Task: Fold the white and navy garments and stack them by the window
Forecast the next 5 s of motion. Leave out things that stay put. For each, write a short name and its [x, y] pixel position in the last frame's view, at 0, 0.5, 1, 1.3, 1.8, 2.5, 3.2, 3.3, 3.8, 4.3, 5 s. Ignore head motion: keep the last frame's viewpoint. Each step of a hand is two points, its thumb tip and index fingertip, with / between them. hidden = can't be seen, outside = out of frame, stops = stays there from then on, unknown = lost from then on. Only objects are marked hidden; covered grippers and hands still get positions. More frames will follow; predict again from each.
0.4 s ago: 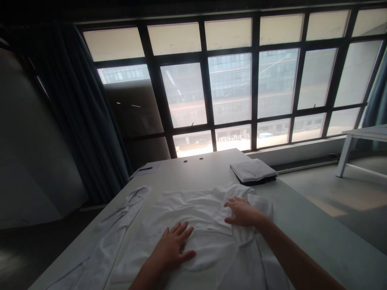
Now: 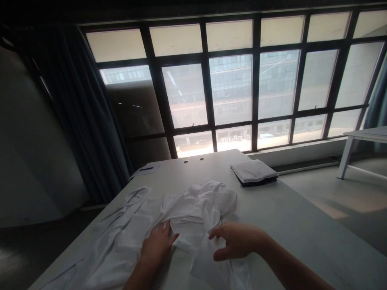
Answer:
white long-sleeved shirt: [190, 235] [197, 231] [203, 232] [201, 235] [225, 236] [217, 229] [217, 232] [215, 232] stops
left hand: [176, 233]/[170, 222] [211, 289]/[220, 257] [185, 235]/[185, 220] [186, 237]/[184, 240] [208, 251]/[214, 249] [179, 230]/[178, 224] [180, 229]/[183, 221] [178, 230]/[180, 219] [178, 226]/[180, 227] [176, 266]/[180, 226] [187, 233]/[185, 216]
right hand: [217, 263]/[209, 240] [220, 224]/[216, 215] [199, 264]/[193, 249] [213, 243]/[212, 237] unknown

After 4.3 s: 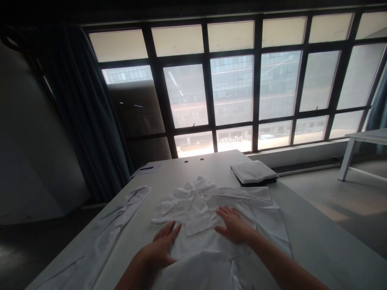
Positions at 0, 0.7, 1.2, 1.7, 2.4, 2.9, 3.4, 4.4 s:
white long-sleeved shirt: [213, 232] [211, 231] [214, 235] [218, 250] [223, 244] [217, 242] [217, 248] [216, 246]
left hand: [175, 265]/[180, 225] [186, 232]/[185, 216] [181, 256]/[178, 226] outside/[171, 280] [181, 216]/[185, 215] [181, 212]/[183, 208] [169, 207]/[170, 203] [190, 218]/[189, 211]
right hand: [217, 227]/[216, 213] [208, 244]/[208, 222] [240, 218]/[238, 207] [254, 241]/[259, 241] [189, 259]/[190, 240] [225, 187]/[218, 182] [205, 234]/[203, 231] [209, 218]/[206, 209]

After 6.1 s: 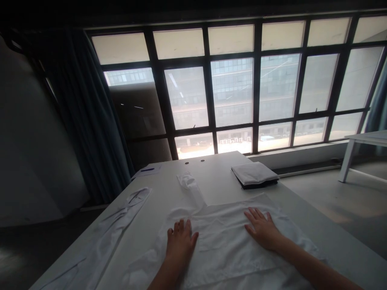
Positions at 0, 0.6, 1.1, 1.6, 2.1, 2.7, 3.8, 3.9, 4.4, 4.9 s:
white long-sleeved shirt: [223, 246] [223, 244] [228, 244] [229, 247] [231, 245] [231, 242] [223, 232] stops
left hand: [195, 233]/[191, 221] [195, 218]/[192, 207] [186, 221]/[181, 210] [186, 220]/[181, 209] [183, 219]/[178, 209] [183, 227]/[180, 218] unknown
right hand: [248, 225]/[245, 213] [224, 214]/[224, 204] [266, 204]/[267, 195] [199, 238]/[198, 218] [263, 216]/[263, 204] [277, 216]/[271, 209] [250, 189]/[251, 186] [251, 184]/[251, 179] [246, 183]/[246, 179] [237, 188]/[235, 175]

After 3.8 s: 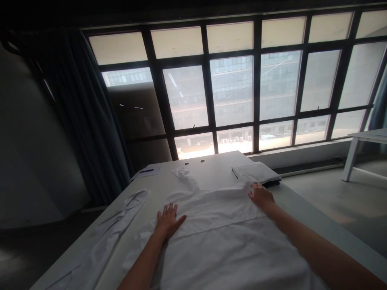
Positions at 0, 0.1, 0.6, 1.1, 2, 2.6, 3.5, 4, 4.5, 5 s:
white long-sleeved shirt: [223, 235] [222, 235] [222, 235] [220, 234] [222, 234] [215, 229] stops
right hand: [251, 191]/[252, 187] [252, 185]/[252, 180] [247, 184]/[247, 180] [237, 189]/[235, 176] [220, 243]/[221, 223] [214, 221]/[216, 208] [257, 219]/[259, 206] [245, 229]/[242, 216] [245, 234]/[245, 215] [251, 228]/[247, 215]

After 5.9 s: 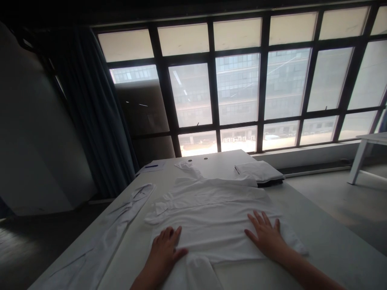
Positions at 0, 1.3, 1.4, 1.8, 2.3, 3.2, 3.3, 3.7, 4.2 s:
left hand: [185, 249]/[181, 228] [193, 236]/[192, 239] [194, 238]/[193, 240] [188, 241]/[191, 239] [201, 264]/[208, 247] [184, 236]/[186, 234] [182, 235]/[185, 229] [180, 236]/[180, 227] [179, 257]/[182, 235]
right hand: [246, 230]/[248, 216] [223, 241]/[214, 232] [205, 276]/[197, 253] outside/[198, 279] [216, 230]/[210, 232] [219, 276]/[210, 248] [223, 289]/[213, 254] [225, 265]/[213, 264] [236, 202]/[237, 193]

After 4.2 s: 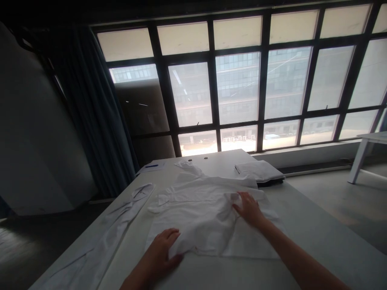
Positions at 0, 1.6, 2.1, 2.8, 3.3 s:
white long-sleeved shirt: [215, 217] [213, 229] [211, 228] [211, 228] [212, 231]
left hand: [179, 257]/[182, 235] [148, 286]/[148, 277] [176, 243]/[169, 251] outside/[202, 289] outside
right hand: [236, 202]/[238, 192] [241, 206]/[237, 197] [234, 208]/[231, 200] [230, 197]/[230, 190] [229, 197]/[230, 190]

